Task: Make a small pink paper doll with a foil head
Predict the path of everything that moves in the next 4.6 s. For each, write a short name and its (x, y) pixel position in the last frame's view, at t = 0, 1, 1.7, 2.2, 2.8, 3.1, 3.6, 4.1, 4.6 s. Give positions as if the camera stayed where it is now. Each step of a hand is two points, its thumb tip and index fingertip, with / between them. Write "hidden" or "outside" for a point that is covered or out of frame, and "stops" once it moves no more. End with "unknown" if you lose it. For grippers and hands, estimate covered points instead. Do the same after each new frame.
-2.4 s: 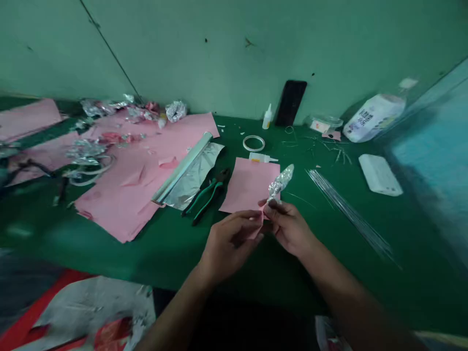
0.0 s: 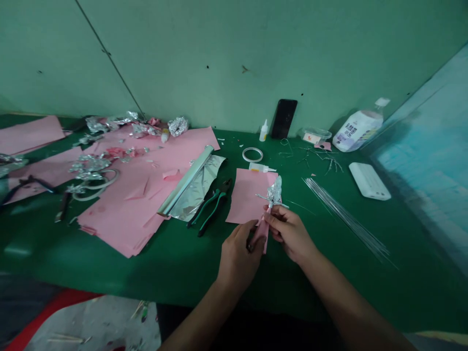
foil doll with pink paper skirt: (268, 212) (266, 221) (263, 219) (264, 219) (263, 220) (264, 222) stops
glue bottle with yellow label: (260, 169) (260, 169) (263, 153) (336, 174) (333, 191) (288, 204) (275, 214) stops
left hand: (260, 237)/(260, 221) (265, 244)/(267, 236) (258, 240)/(262, 234) (261, 239)/(262, 232) (260, 241)/(259, 230) (260, 242)/(256, 230) stops
right hand: (263, 212)/(263, 210) (261, 218)/(265, 216) (258, 152)/(257, 153) (327, 179)/(329, 173) (323, 196)/(330, 188) (283, 208)/(287, 189) (273, 214)/(272, 209) (268, 215)/(268, 213) (270, 214)/(271, 211)

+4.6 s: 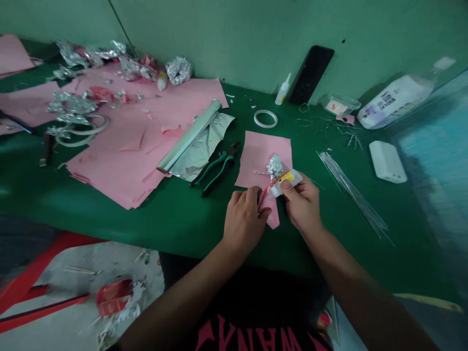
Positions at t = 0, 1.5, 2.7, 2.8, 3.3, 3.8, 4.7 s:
glue bottle with yellow label: (285, 181) (284, 174) (305, 154) (335, 156) (325, 185) (320, 178) (322, 172)
left hand: (266, 209)/(263, 193) (266, 209)/(262, 193) (266, 208)/(262, 193) (265, 208)/(263, 192) (268, 207)/(270, 195) (264, 212)/(273, 203) (266, 206)/(269, 205)
right hand: (282, 180)/(282, 178) (279, 174)/(281, 171) (299, 155)/(303, 149) (331, 154)/(337, 149) (322, 179)/(329, 170) (316, 169)/(322, 166) (271, 198)/(279, 208)

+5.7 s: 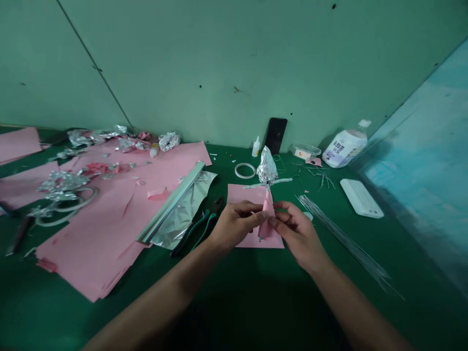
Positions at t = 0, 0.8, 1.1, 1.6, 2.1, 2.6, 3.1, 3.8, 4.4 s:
foil doll with pink paper skirt: (268, 195) (254, 200) (248, 197) (248, 198) (246, 199) (251, 196) (246, 199) stops
left hand: (271, 213)/(272, 217) (260, 211)/(263, 211) (254, 208)/(256, 207) (250, 202)/(252, 203) (249, 206)/(252, 200) (259, 212)/(258, 203) (262, 217)/(256, 206) (262, 217)/(252, 204) (262, 216)/(252, 206)
right hand: (270, 217)/(270, 208) (272, 216)/(266, 206) (270, 217)/(257, 211) (269, 230)/(272, 204) (246, 244)/(254, 236) (258, 231)/(255, 239) (261, 231)/(261, 241) (266, 229)/(264, 229) (274, 229)/(268, 225)

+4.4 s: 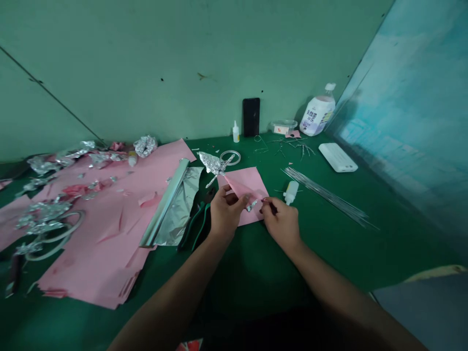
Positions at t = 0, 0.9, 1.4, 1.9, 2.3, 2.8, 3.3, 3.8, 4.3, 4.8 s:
foil doll with pink paper skirt: (231, 182) (232, 183) (233, 177) (255, 179) (259, 182) (257, 193) (256, 194) (256, 193) (268, 184) (269, 185)
left hand: (251, 194)/(240, 188) (253, 195)/(242, 188) (251, 194)/(244, 182) (266, 208)/(260, 186) (260, 208)/(250, 193) (253, 197)/(256, 203) (255, 199)/(253, 208) (255, 198)/(256, 201) (266, 203)/(263, 207) (266, 205)/(265, 210)
right hand: (265, 203)/(259, 201) (271, 199)/(268, 200) (326, 252)/(311, 248) unknown

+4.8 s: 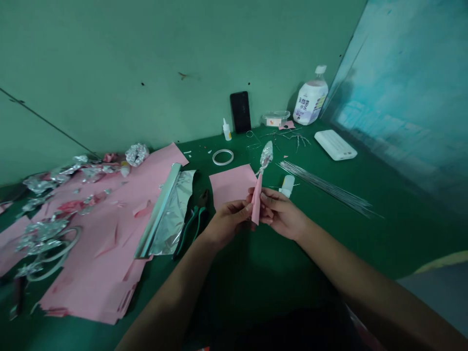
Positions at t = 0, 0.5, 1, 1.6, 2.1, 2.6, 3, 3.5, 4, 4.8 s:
foil doll with pink paper skirt: (259, 184) (255, 180) (243, 186) (233, 187) (252, 209) (243, 203) (247, 203) (251, 204) (251, 208) (252, 208)
left hand: (256, 206)/(258, 211) (259, 205)/(255, 204) (245, 196)/(247, 194) (241, 195)/(243, 198) (260, 212)/(257, 217) (251, 204)/(250, 210) (250, 207)/(248, 210) (253, 207)/(250, 212) (254, 209)/(251, 215) (256, 211)/(251, 217)
right hand: (259, 194)/(250, 191) (257, 191)/(254, 191) (248, 201)/(249, 190) (281, 187)/(284, 176) (264, 157)/(266, 167) (258, 145)/(260, 150) (247, 179)/(246, 173) (255, 181)/(254, 174) (261, 184)/(249, 181) (262, 188)/(251, 189)

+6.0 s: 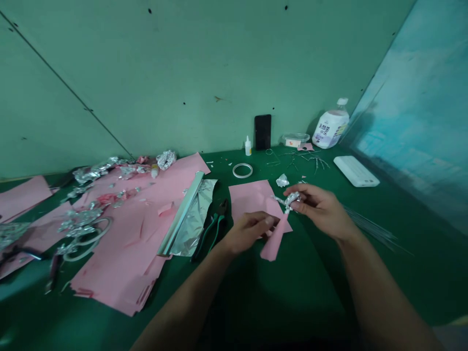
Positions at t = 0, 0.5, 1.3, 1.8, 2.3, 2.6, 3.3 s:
foil doll with pink paper skirt: (281, 225) (273, 234) (276, 222) (298, 241) (322, 250) stops
left hand: (276, 220)/(279, 225) (278, 230)/(280, 231) (281, 237)/(269, 240) (279, 239)/(269, 250) (253, 261)/(256, 273) (299, 326)/(320, 304) (272, 338)/(292, 275)
right hand: (288, 202)/(286, 194) (286, 208)/(292, 203) (286, 192)/(285, 189) (293, 201)/(291, 199) (307, 225)/(301, 215) (295, 262)/(271, 263) (294, 276)/(285, 238)

